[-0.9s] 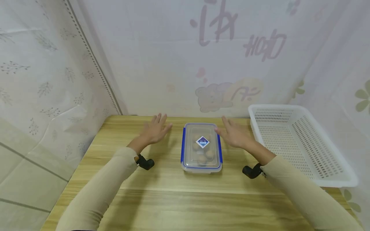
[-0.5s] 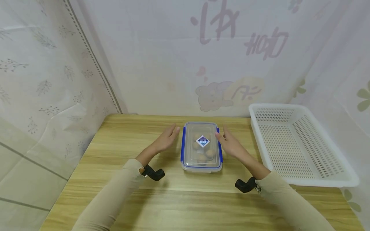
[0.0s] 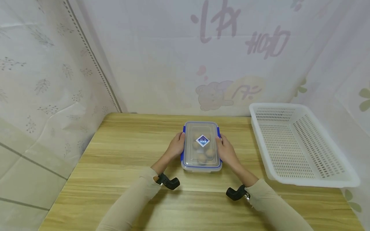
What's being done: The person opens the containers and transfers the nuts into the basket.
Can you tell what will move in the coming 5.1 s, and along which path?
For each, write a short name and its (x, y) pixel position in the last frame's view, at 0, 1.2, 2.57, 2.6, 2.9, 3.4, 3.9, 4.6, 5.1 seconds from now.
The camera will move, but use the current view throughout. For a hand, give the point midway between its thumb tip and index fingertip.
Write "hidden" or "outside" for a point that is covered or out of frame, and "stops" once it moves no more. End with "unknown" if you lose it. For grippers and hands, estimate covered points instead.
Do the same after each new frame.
clear plastic lid with blue trim: (202, 144) (203, 146) (202, 145) (202, 145) (201, 145) (202, 146) (203, 145) (203, 130) (202, 109)
left hand: (180, 132) (180, 134) (177, 138) (177, 138) (177, 134) (181, 142) (182, 142) (179, 121) (174, 116)
right hand: (215, 135) (219, 136) (209, 138) (209, 138) (209, 138) (212, 145) (214, 145) (216, 126) (216, 118)

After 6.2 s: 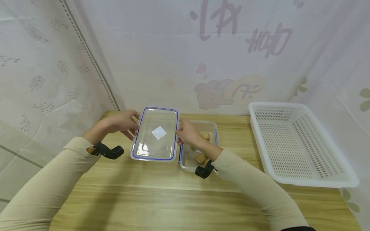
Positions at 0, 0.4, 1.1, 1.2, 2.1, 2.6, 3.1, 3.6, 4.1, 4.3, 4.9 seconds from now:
clear plastic lid with blue trim: (157, 133) (148, 141) (147, 150) stops
walnut: (197, 137) (197, 137) (197, 137) (197, 137) (197, 137) (197, 137) (197, 137) (193, 137) (193, 137) (193, 135) (198, 124)
left hand: (135, 125) (127, 134) (127, 145) (127, 145) (131, 132) (158, 130) (177, 138) (179, 144) stops
right hand: (173, 125) (164, 135) (161, 149) (161, 149) (161, 133) (184, 122) (190, 131) (188, 137) (187, 137) (186, 135) (192, 125)

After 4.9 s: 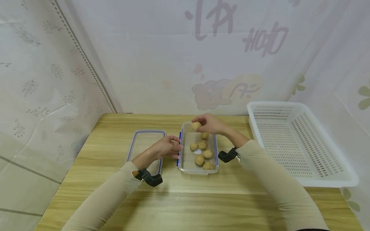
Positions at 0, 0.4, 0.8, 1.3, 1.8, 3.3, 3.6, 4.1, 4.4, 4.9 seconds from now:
walnut: (196, 126) (212, 115) (239, 108) (261, 108) (263, 117) (257, 121) stops
right hand: (190, 126) (206, 115) (232, 107) (257, 107) (259, 117) (252, 120) (255, 117) (257, 113) (254, 113) (239, 118)

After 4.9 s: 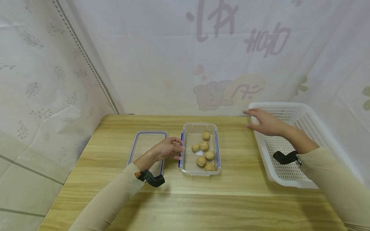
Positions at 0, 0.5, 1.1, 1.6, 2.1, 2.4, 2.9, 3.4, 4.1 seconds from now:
walnut: (195, 148) (195, 148) (195, 148) (195, 148) (195, 148) (195, 148) (193, 148) (194, 143) (208, 125)
right hand: (241, 119) (225, 124) (202, 134) (190, 142) (189, 145) (191, 148) (189, 149) (188, 144) (202, 125)

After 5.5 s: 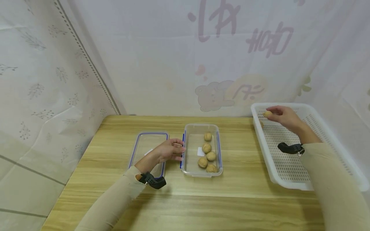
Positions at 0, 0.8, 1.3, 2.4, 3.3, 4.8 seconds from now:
walnut: (268, 114) (269, 126) stops
right hand: (264, 113) (266, 124) (264, 124) (266, 117) (243, 121) (194, 136)

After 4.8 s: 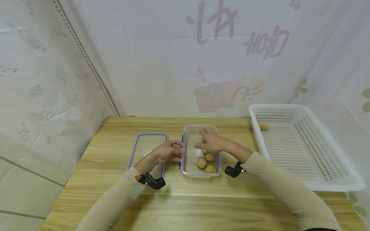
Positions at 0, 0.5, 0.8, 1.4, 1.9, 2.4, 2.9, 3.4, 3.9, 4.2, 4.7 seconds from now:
walnut: hidden hidden (200, 138) (195, 140) (193, 142) (191, 141) (196, 134) (212, 122) (239, 112) (254, 111) (271, 112)
right hand: (192, 137) (193, 140) (196, 139) (191, 140) (187, 142) (185, 141) (189, 134) (206, 122) (234, 110) (249, 109) (267, 110)

